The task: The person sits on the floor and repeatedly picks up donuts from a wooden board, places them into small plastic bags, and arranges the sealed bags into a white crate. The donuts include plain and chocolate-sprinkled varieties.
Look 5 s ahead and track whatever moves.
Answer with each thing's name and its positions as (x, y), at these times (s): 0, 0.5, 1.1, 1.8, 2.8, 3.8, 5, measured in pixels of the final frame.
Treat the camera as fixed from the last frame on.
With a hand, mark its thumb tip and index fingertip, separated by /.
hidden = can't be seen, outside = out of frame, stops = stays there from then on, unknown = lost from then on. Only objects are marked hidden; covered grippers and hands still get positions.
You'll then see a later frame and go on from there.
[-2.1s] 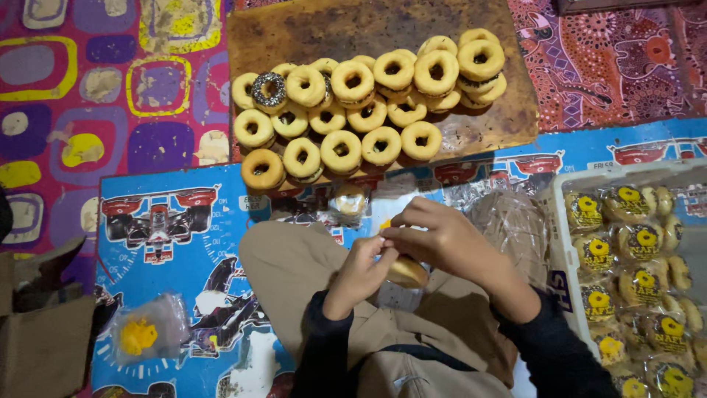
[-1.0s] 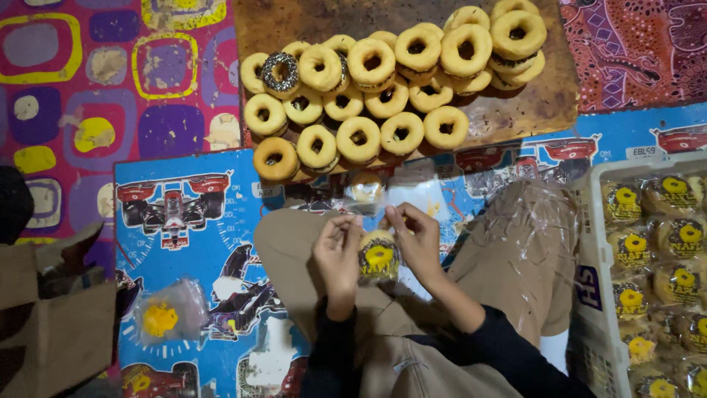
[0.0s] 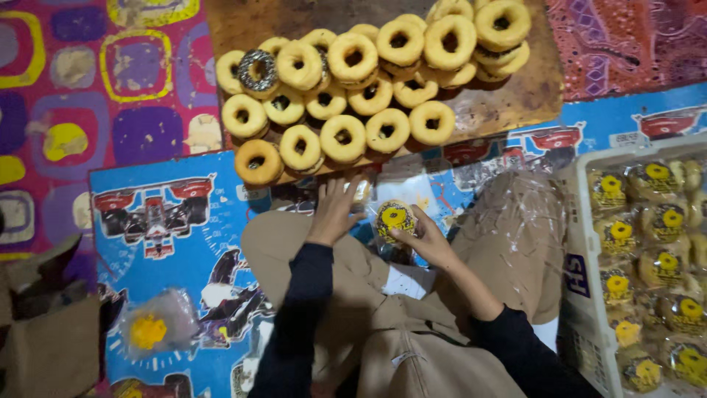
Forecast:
bagged sprinkled donut: (394, 220) (443, 238) outside outside stops
bagged donut: (357, 193) (441, 224) hidden hidden hidden hidden hidden
bagged donut: hidden (368, 190) (368, 190) (368, 190) (399, 209) outside outside
left hand: (361, 214)/(355, 179) (428, 202)/(443, 210) (616, 315)/(628, 305) (494, 292)/(504, 256) (399, 231)/(392, 200) (343, 227)/(330, 211) (392, 221)/(389, 192)
right hand: (394, 234)/(395, 215) (457, 239)/(452, 222) outside outside (542, 273)/(564, 231) (684, 217)/outside (409, 228)/(428, 192)

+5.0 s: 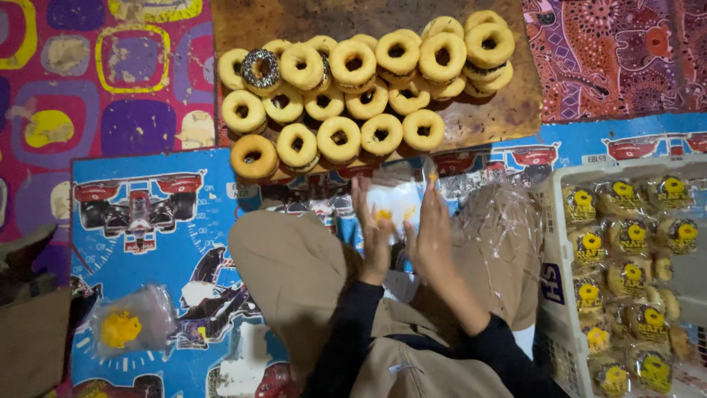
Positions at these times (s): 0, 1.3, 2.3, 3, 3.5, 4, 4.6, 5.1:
yellow donut with sprinkled side: (423, 130) (365, 210) (340, 229) (332, 246) (324, 220) (338, 202) stops
chocolate-sprinkled donut: hidden (422, 129) (422, 129) (422, 129) (422, 129) (422, 129) (422, 129) (388, 206)
clear plastic bag with yellow logo: (382, 213) (361, 206) (339, 228) (331, 242) (324, 220) (338, 202) stops
clear plastic bag with yellow logo: hidden hidden hidden hidden (378, 221) (385, 204) (345, 196) (363, 197)
left hand: (386, 219)/(383, 191) (337, 196)/(337, 183) (321, 228)/(325, 223) (300, 218)/(299, 222) (307, 223)/(303, 229) (390, 198)/(390, 192) (326, 194)/(332, 190) (342, 194)/(350, 178)
right hand: (402, 227)/(421, 191) (379, 234)/(369, 226) (438, 231)/(436, 204) (343, 205)/(341, 210) (373, 214)/(380, 208) (393, 218)/(391, 213) (414, 161)/(446, 119) (389, 225)/(415, 174)

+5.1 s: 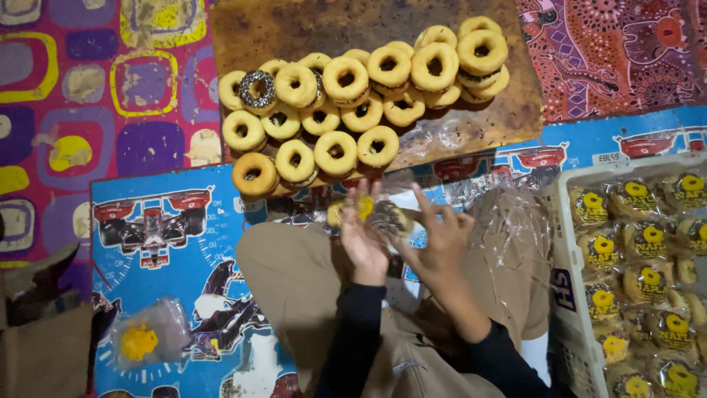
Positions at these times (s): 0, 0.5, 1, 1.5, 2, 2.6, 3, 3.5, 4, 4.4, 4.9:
chocolate-sprinkled donut: (388, 219) (384, 268) (388, 280) (351, 221) (329, 249) (342, 211) stops
yellow donut with sprinkled side: (378, 146) (378, 146) (378, 146) (378, 146) (378, 146) (378, 146) (378, 146) (378, 146) (379, 148) (390, 206) (352, 217)
clear plastic bag with yellow logo: (366, 209) (384, 266) (390, 284) (350, 221) (328, 247) (342, 211) stops
clear plastic bag with yellow logo: hidden hidden hidden hidden hidden (388, 226) (389, 213) (357, 222) (326, 222) (330, 210) (348, 213)
left hand: (345, 206)/(353, 190) (357, 235)/(373, 219) (385, 261)/(383, 260) (344, 253)/(323, 225) (307, 226)/(308, 230) (337, 212)/(321, 213) (377, 209)/(358, 197) (342, 212)/(348, 201) (304, 221)/(316, 215) (312, 208)/(331, 194) (334, 211)/(332, 185)
right hand: (389, 237)/(413, 188) (384, 239)/(386, 229) (403, 259)/(398, 245) (366, 252)/(366, 208) (344, 218)/(345, 224) (393, 218)/(400, 202) (396, 226)/(395, 224) (373, 244)/(369, 223) (377, 149)/(370, 134) (398, 218)/(416, 185) (379, 241)/(369, 205)

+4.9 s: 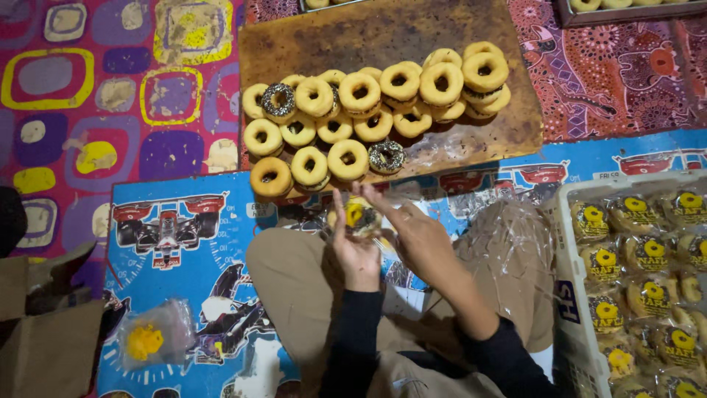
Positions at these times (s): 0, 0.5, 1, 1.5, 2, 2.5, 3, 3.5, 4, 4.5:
yellow donut with sprinkled side: (359, 216) (388, 231) (403, 257) (426, 300) (389, 276) (365, 262) (342, 248) (364, 269) (331, 245) (351, 217)
clear plastic bag with yellow logo: (355, 213) (385, 228) (401, 254) (427, 298) (389, 274) (365, 259) (341, 244) (363, 265) (331, 244) (351, 217)
left hand: (341, 212)/(339, 189) (368, 230)/(368, 214) (388, 240)/(385, 224) (422, 277)/(431, 270) (381, 262)/(396, 259) (380, 252)/(386, 238) (324, 248)/(327, 226) (345, 241)/(347, 235) (313, 255)/(310, 257) (337, 217)/(326, 218)
right hand: (384, 239)/(375, 202) (420, 240)/(407, 223) (424, 266)/(412, 253) (425, 273)/(420, 251) (472, 214)/(471, 210) (392, 263)/(380, 235) (479, 229)/(483, 202) (372, 245)/(369, 222) (355, 255)/(353, 264) (399, 229)/(401, 210)

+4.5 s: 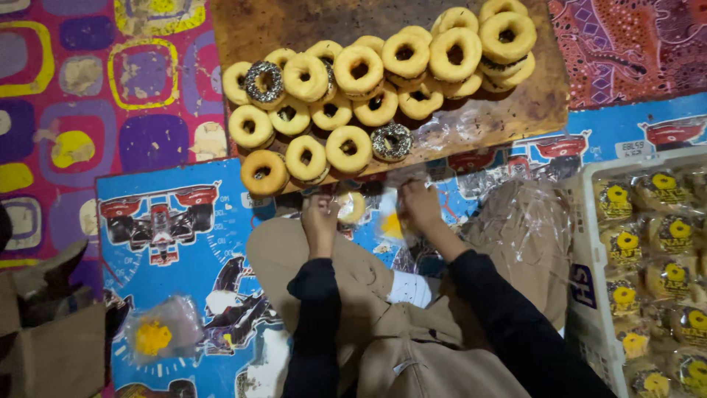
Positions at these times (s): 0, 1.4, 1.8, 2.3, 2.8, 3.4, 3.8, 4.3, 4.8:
chocolate-sprinkled donut: (391, 142) (391, 142) (391, 219) (361, 224) (408, 302) (365, 242) (358, 281) (325, 269) (331, 282)
clear plastic bag with yellow logo: (394, 221) (311, 225) (322, 213) (358, 223) (409, 307) (365, 245) (358, 278) (324, 266) (330, 279)
left hand: (334, 206)/(323, 207) (298, 219)/(313, 211) (303, 216)/(324, 196) (337, 220)/(338, 205) (391, 266)/(394, 261) (344, 265)/(321, 229) (333, 240)/(341, 244) (301, 238)/(297, 239) (308, 245)/(308, 243)
right hand: (400, 214)/(402, 194) (389, 201)/(401, 165) (393, 224)/(430, 182) (379, 257)/(371, 249) (404, 282)/(387, 266) (374, 268)/(375, 206) (361, 240)/(358, 234) (335, 231)/(333, 230) (337, 257)/(344, 247)

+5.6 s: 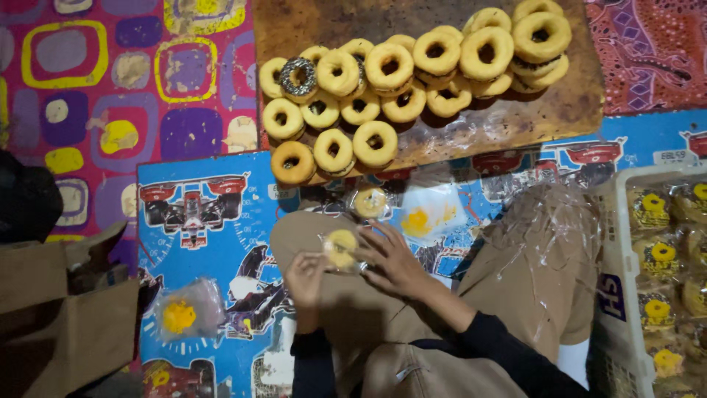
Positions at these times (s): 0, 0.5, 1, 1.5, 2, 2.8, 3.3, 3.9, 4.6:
yellow donut with sprinkled side: hidden hidden (406, 196) hidden hidden (504, 286) (661, 315) hidden hidden
chocolate-sprinkled donut: hidden hidden hidden (386, 202) (373, 204) (541, 289) (672, 328) outside outside
yellow donut with sprinkled side: (370, 201) (378, 200) (480, 258) hidden hidden hidden hidden hidden hidden
chocolate-sprinkled donut: (341, 248) (426, 229) (500, 258) outside outside outside outside outside hidden
clear plastic bag with yellow logo: hidden hidden (406, 196) hidden hidden (504, 286) (661, 315) hidden hidden
clear plastic bag with yellow logo: hidden hidden hidden (386, 202) (373, 204) (541, 289) (672, 328) outside outside
clear plastic bag with yellow logo: (370, 201) (378, 200) (480, 258) hidden hidden hidden hidden hidden hidden
clear plastic bag with yellow logo: (341, 248) (426, 229) (500, 258) outside outside outside outside outside hidden
left hand: (325, 256)/(322, 253) (371, 216)/(382, 182) (451, 243)/(469, 246) (445, 255)/(450, 200) (355, 220)/(376, 176) (488, 280)/(496, 248) (634, 295)/(639, 280) (476, 201)/(496, 211) (359, 247)/(357, 236)
right hand: (365, 263)/(363, 246) (426, 236)/(427, 214) (477, 267)/(491, 224) outside outside (500, 305)/(527, 249) (586, 323)/(648, 291) outside (420, 210)/(424, 194)

